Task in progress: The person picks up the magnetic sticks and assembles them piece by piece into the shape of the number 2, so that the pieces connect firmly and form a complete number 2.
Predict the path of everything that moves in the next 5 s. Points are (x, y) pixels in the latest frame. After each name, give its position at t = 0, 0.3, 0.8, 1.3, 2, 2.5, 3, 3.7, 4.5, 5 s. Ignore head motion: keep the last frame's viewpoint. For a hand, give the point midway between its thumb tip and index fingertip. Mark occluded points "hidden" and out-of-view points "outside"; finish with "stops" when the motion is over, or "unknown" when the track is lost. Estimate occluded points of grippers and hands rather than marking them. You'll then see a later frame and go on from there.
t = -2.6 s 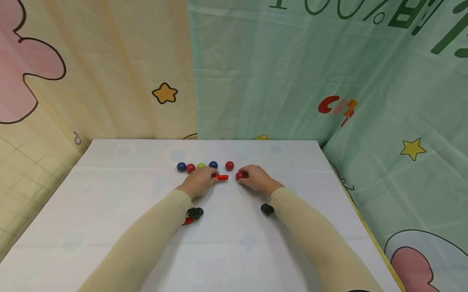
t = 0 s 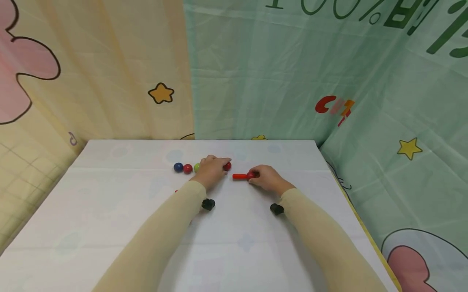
red magnetic ball: (251, 175) (251, 176) (251, 175) (252, 174) (249, 175) (244, 176) (239, 177) (239, 177) stops
red magnetic stick: (240, 177) (240, 176) (240, 176) (241, 175) (238, 176) (232, 178) (228, 179) (227, 179) stops
red magnetic ball: (227, 166) (227, 168) (227, 172) (213, 179) (205, 181) (211, 179) (215, 179) (215, 179) (212, 177) (212, 177)
left hand: (227, 167) (227, 169) (226, 172) (212, 180) (205, 182) (210, 181) (215, 181) (215, 181) (207, 178) (179, 192)
right hand: (247, 178) (247, 178) (247, 178) (249, 178) (246, 179) (240, 179) (235, 181) (235, 181) (235, 177) (233, 176)

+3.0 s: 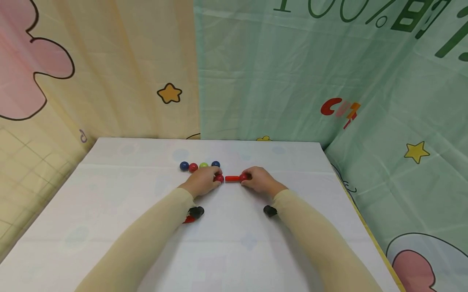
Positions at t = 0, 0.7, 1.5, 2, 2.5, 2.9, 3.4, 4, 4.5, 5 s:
red magnetic stick: (185, 190) (185, 190) (185, 190) (185, 190) (189, 191) (193, 189) (202, 187) (213, 188) (219, 188) (229, 188)
left hand: (219, 180) (220, 180) (212, 177) (185, 190) (185, 192) (187, 191) (197, 192) (207, 192) (213, 192) (224, 193)

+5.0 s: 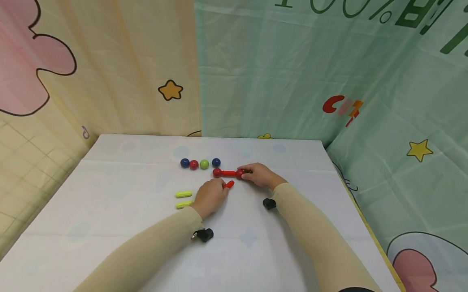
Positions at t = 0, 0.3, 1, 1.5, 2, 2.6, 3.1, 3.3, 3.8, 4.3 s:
red magnetic stick: (229, 185) (232, 184) (236, 182) (236, 181) (238, 182) stops
left hand: (224, 190) (228, 189) (231, 187) (233, 189) (236, 191) (237, 191) (237, 190) (238, 189) (238, 188) (211, 170)

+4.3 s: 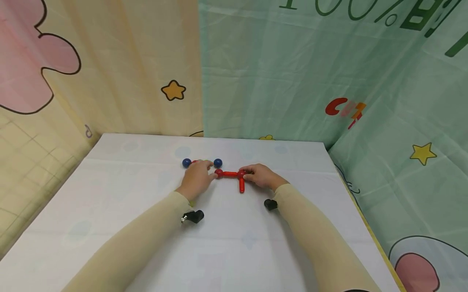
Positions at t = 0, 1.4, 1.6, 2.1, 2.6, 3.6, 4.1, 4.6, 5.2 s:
blue magnetic ball: (186, 163) (184, 165) (182, 166) (183, 172) (187, 177) (219, 191) (226, 195) (233, 196) (239, 196)
left hand: (213, 171) (182, 164) (182, 166) (182, 172) (187, 178) (219, 193) (226, 197) (233, 198) (238, 197)

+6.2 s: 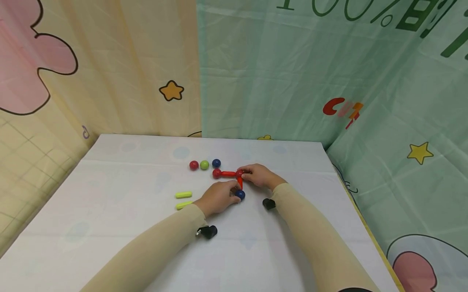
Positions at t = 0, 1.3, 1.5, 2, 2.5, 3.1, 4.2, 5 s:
left hand: (239, 198) (239, 196) (239, 196) (239, 196) (226, 188) (198, 188) (180, 196) (180, 195)

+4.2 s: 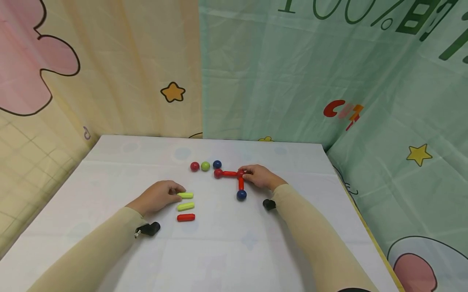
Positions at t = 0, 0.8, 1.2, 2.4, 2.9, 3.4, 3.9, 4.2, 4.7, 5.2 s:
yellow-green magnetic stick: (185, 195) (186, 195) (192, 192) (226, 194) stops
left hand: (181, 197) (181, 196) (188, 194) (223, 195) (226, 196) (226, 197) (226, 197) (225, 197) (210, 182) (192, 167)
right hand: (239, 175) (238, 175) (239, 175) (238, 175) (238, 175) (238, 175) (238, 174) (240, 174) (238, 188) (237, 196)

